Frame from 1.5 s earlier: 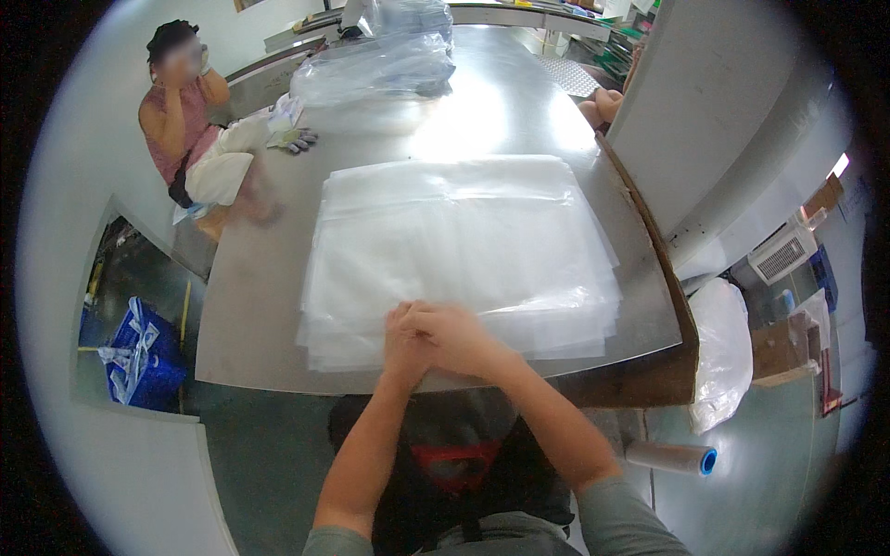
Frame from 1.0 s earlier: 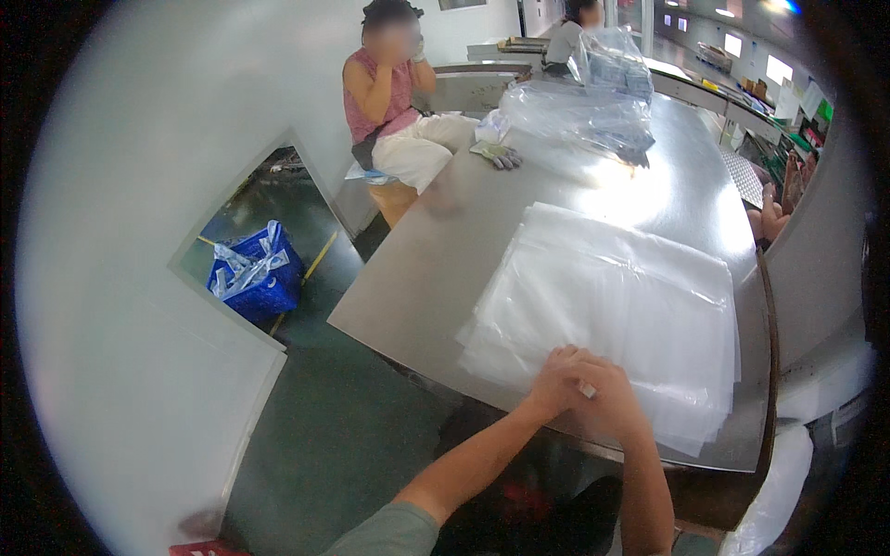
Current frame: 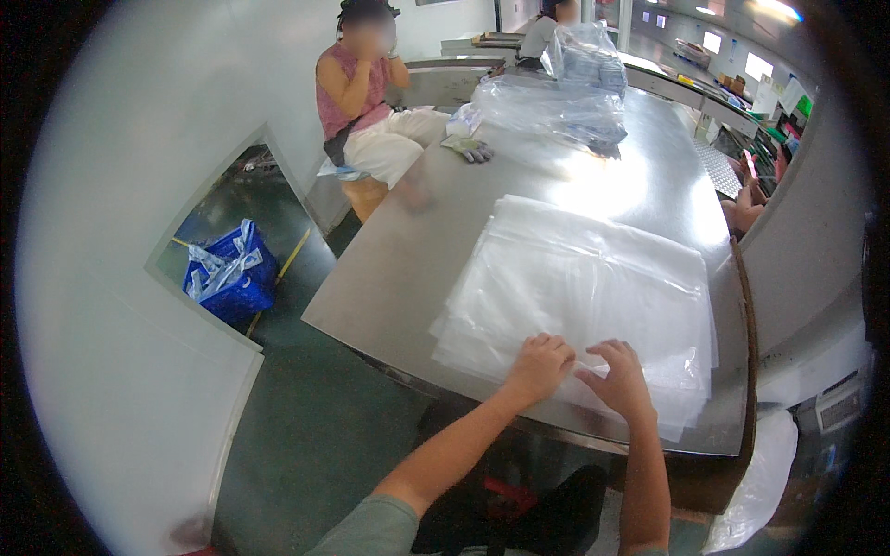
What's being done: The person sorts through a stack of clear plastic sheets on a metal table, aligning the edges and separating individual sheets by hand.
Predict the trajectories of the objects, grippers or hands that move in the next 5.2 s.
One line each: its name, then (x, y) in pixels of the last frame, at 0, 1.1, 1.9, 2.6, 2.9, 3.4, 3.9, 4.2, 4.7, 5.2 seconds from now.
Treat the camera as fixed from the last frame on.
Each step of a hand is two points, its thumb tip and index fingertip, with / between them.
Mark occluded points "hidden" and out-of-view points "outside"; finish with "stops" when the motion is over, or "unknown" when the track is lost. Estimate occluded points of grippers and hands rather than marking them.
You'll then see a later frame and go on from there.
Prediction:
left hand: (571, 366)/(569, 355) (590, 442)/(605, 388) (503, 414)/(505, 388) (573, 375)/(570, 343) (564, 361)/(562, 352) (570, 358)/(566, 354) (567, 356)/(562, 355) (566, 359)/(561, 355) (453, 301)/(433, 285) (559, 365)/(556, 332)
right hand: (583, 371)/(591, 352) (608, 439)/(617, 379) (417, 412)/(416, 381) (609, 371)/(614, 354) (609, 372)/(611, 362) (649, 386)/(652, 379) (678, 381)/(682, 377) (687, 387)/(691, 378) (589, 357)/(600, 300) (642, 381)/(665, 351)

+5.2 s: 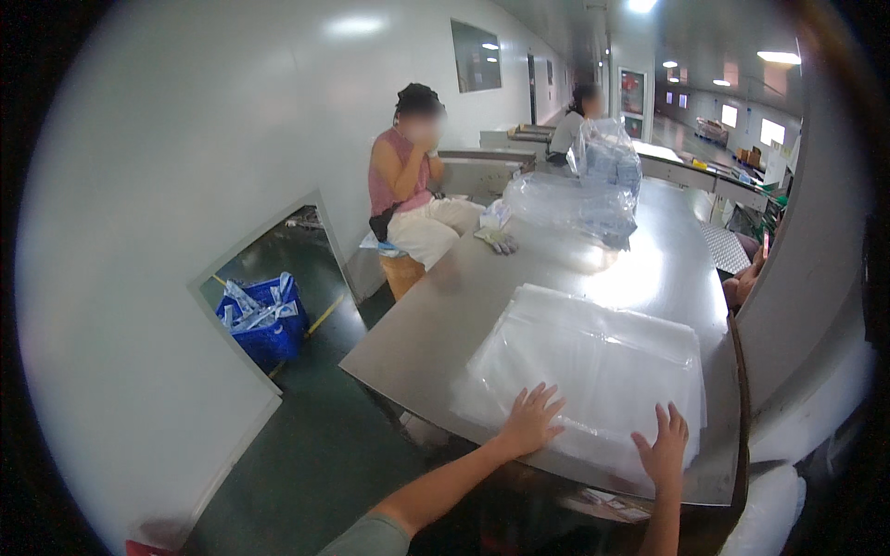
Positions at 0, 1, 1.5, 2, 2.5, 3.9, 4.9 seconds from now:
left hand: (562, 426)/(562, 398) (560, 432)/(557, 407) (555, 433)/(548, 411) (563, 432)/(557, 412) (565, 434)/(558, 412) (558, 429)/(551, 415) (558, 429)/(550, 414)
right hand: (634, 439)/(657, 413) (610, 439)/(647, 402) (707, 405)/(731, 379) (831, 374)/(853, 365) (632, 457)/(655, 437) (649, 532)/(663, 516) (627, 531)/(640, 518)

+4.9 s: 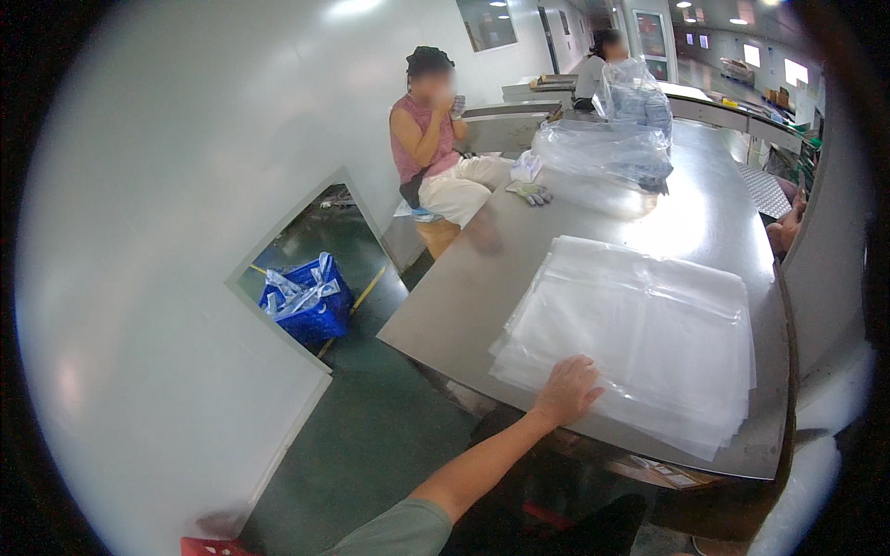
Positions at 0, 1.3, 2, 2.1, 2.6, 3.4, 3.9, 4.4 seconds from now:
left hand: (603, 389)/(594, 373) (602, 387)/(599, 368) (397, 351)/(434, 335) (393, 355)/(426, 343) (598, 523)/(622, 498) (581, 380)/(580, 356) (615, 506)/(620, 496) (592, 503)/(598, 489)
right hand: (670, 510)/(685, 496) (656, 428)/(680, 404) (725, 368)/(698, 357) (724, 364)/(699, 356) (704, 394)/(678, 389) (737, 368)/(715, 362) (656, 465)/(672, 443) (636, 466)/(659, 446)

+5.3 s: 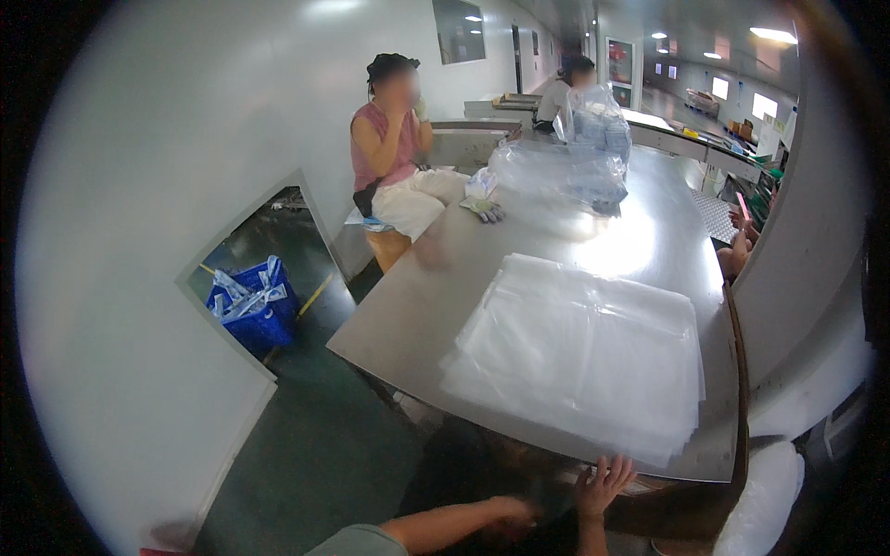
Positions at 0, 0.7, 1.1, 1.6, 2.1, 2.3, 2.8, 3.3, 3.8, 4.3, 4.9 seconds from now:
right hand: (597, 474)/(608, 458) (629, 532)/(625, 534) (607, 550)/(612, 548) (696, 468)/(710, 458) (660, 408)/(688, 397) (667, 408)/(690, 399) (679, 411)/(696, 406) (676, 416)/(684, 403) (683, 410)/(689, 403) stops

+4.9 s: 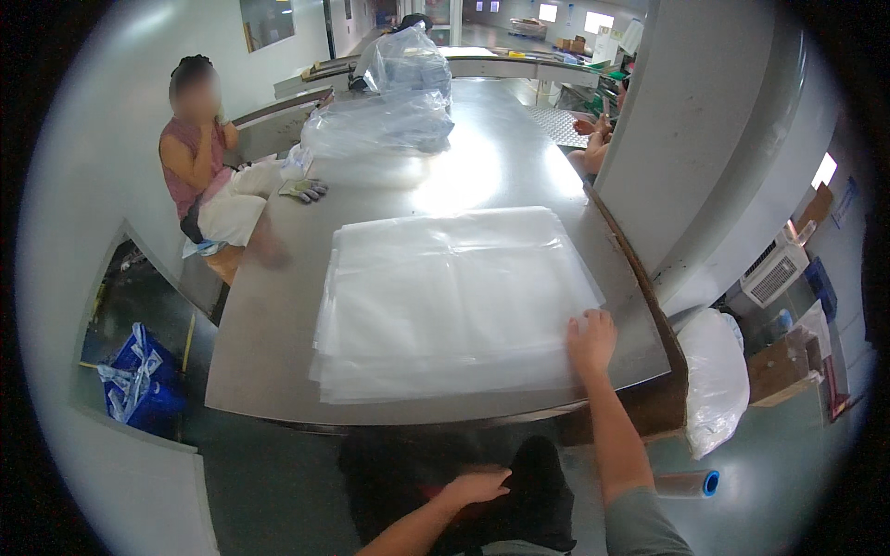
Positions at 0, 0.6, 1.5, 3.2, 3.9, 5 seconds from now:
right hand: (575, 323)/(584, 319) (568, 326)/(572, 322) (579, 316)/(579, 315) (588, 325)/(592, 311) (587, 333)/(588, 318) (586, 337)/(585, 327)

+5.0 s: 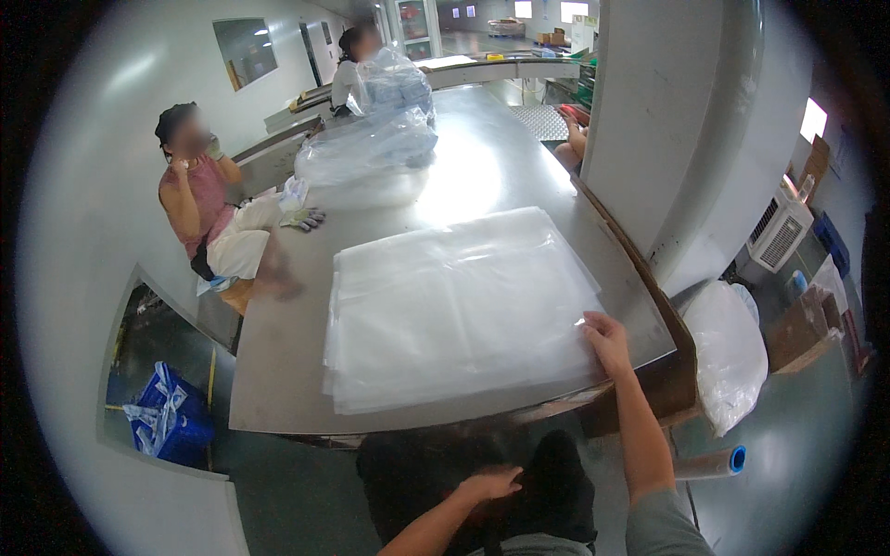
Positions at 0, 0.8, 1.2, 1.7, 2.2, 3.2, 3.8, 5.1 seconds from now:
left hand: (520, 488)/(518, 474) (519, 477)/(520, 468) (402, 379)/(394, 366) (394, 380)/(382, 356) (392, 377)/(384, 357) (382, 374)/(377, 359) (365, 371)/(363, 363) (427, 344)/(425, 341)
right hand: (586, 326)/(584, 316) (589, 323)/(585, 309) (575, 325)/(581, 312) (590, 319)/(589, 309) (601, 311)/(600, 304) (600, 312)/(601, 309) (602, 309)/(614, 304) (455, 343)/(458, 337)

